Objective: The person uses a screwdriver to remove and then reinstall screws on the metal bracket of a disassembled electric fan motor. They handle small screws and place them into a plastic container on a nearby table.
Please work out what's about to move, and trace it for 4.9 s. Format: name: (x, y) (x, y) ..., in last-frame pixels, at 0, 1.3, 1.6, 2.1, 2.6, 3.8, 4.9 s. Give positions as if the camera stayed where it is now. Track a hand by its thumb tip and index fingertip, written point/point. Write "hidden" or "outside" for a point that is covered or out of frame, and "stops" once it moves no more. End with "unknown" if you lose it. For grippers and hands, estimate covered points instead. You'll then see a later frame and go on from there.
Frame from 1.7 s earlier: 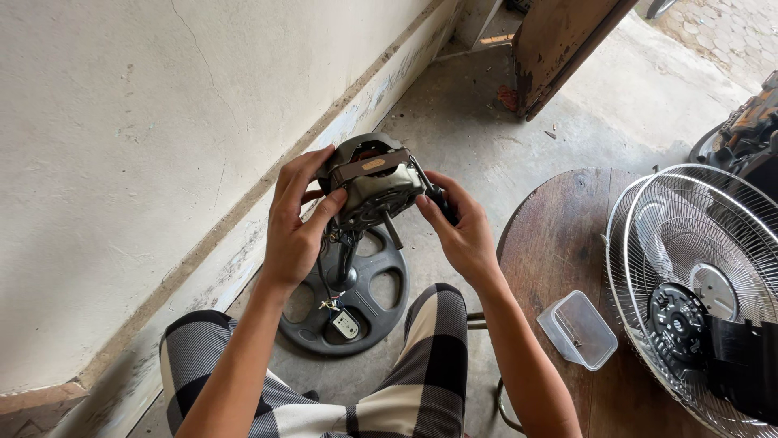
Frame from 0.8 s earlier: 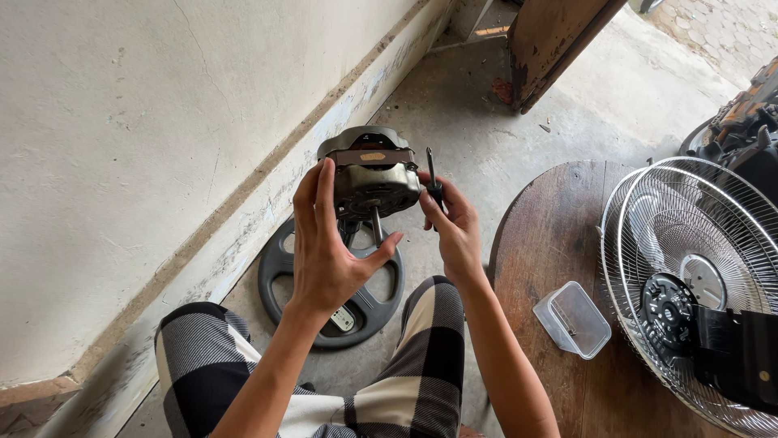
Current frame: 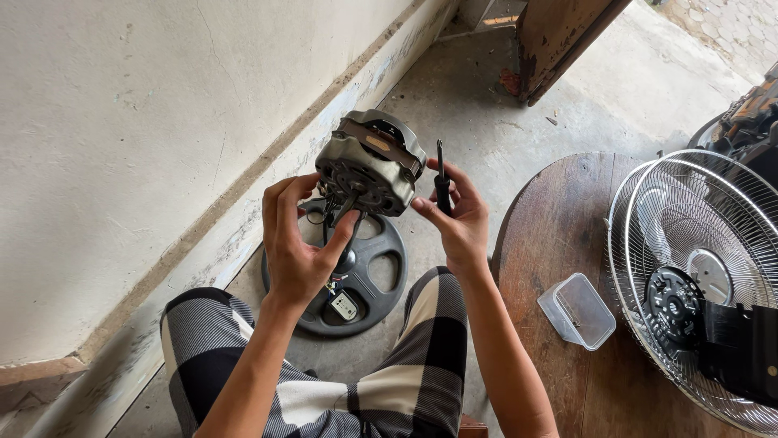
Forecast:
black-handled screwdriver: (442, 185) (427, 213) (461, 241) (557, 337) (629, 377) (597, 341) (604, 343)
left hand: (354, 217)/(317, 179) (321, 214)/(308, 198) (373, 246)/(371, 243) (485, 297)/(480, 293) (559, 325)/(557, 316) (560, 311)/(559, 310) (561, 311)/(558, 309)
right hand: (410, 205)/(430, 165) (412, 227)/(417, 193) (448, 251)/(453, 226) (538, 330)/(546, 318) (612, 353)/(603, 349) (589, 332)/(582, 322) (589, 325)/(575, 325)

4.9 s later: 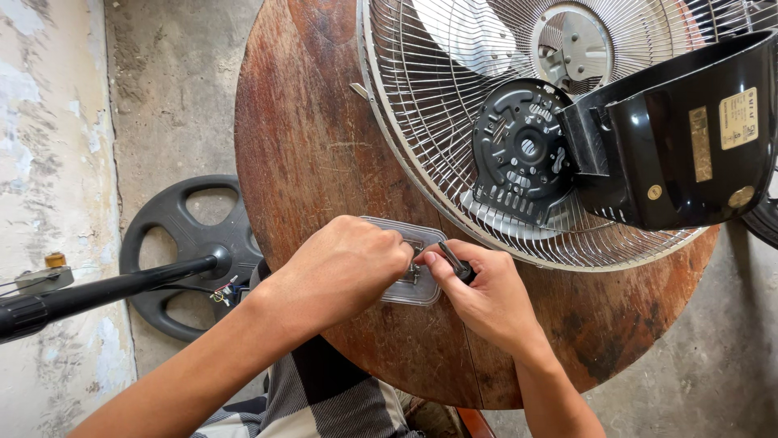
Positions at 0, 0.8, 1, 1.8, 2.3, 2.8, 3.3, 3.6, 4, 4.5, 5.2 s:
black-handled screwdriver: (459, 265) (455, 310) (454, 334) outside outside outside outside outside outside outside outside
small metal bolt: hidden (395, 314) (384, 342) outside outside outside outside outside outside outside outside
left hand: (383, 269)/(379, 267) (377, 338)/(372, 314) (365, 373)/(356, 351) outside outside outside outside outside outside outside outside
right hand: (430, 258)/(422, 259) (414, 309)/(402, 299) (413, 332)/(398, 320) outside outside outside outside outside outside outside outside

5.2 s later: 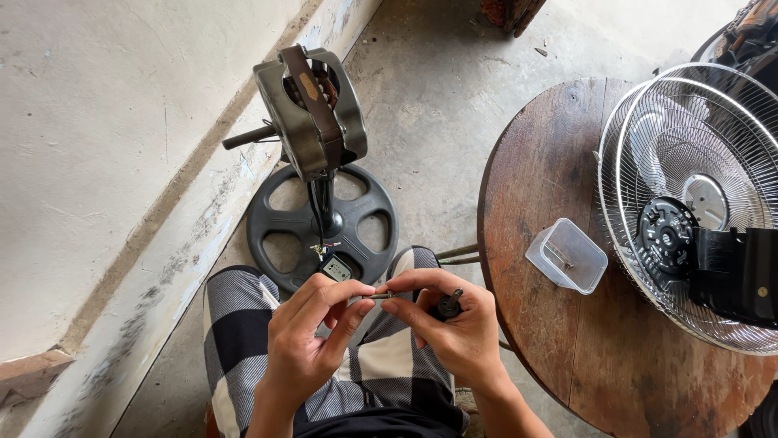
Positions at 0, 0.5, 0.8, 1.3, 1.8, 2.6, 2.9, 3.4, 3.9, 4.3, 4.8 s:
black-handled screwdriver: (450, 304) (448, 296) (444, 295) (439, 298) (429, 290) (414, 285) (417, 281) (409, 281) stops
small metal bolt: (379, 296) (374, 292) (370, 289) (366, 288) (356, 283) (342, 278) (341, 277) (341, 274) (340, 274) (342, 274) (337, 270)
left hand: (369, 303)/(367, 289) (367, 304)/(362, 285) (360, 297)/(354, 283) (360, 304)/(350, 280) (350, 291)/(346, 277) (335, 286)/(330, 271) (335, 285)/(333, 269) (330, 277)/(327, 272) (328, 283)/(329, 266) (322, 272)/(324, 279) (331, 275)/(330, 264)
right hand: (390, 306)/(394, 287) (386, 301)/(392, 284) (382, 298)/(389, 281) (379, 297)/(388, 288) (370, 291)/(378, 280) (356, 286)/(362, 271) (357, 284)/(361, 270) (351, 281)/(352, 263) (354, 282)/(357, 266) (350, 282)/(352, 264) (354, 276)/(354, 262)

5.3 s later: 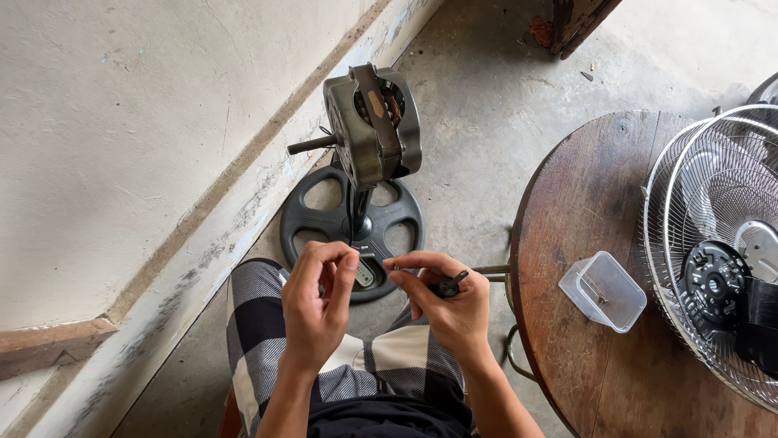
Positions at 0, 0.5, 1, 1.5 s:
black-handled screwdriver: (450, 285) (447, 233) (440, 212) (442, 209)
small metal bolt: (394, 268) (393, 222) (394, 184) (395, 182)
left hand: (353, 260)/(353, 261) (350, 206)/(353, 201) (353, 187)/(357, 184) (355, 185)/(354, 179)
right hand: (396, 276)/(397, 263) (405, 219)/(403, 210) (402, 198)/(401, 190) (406, 194)/(404, 185)

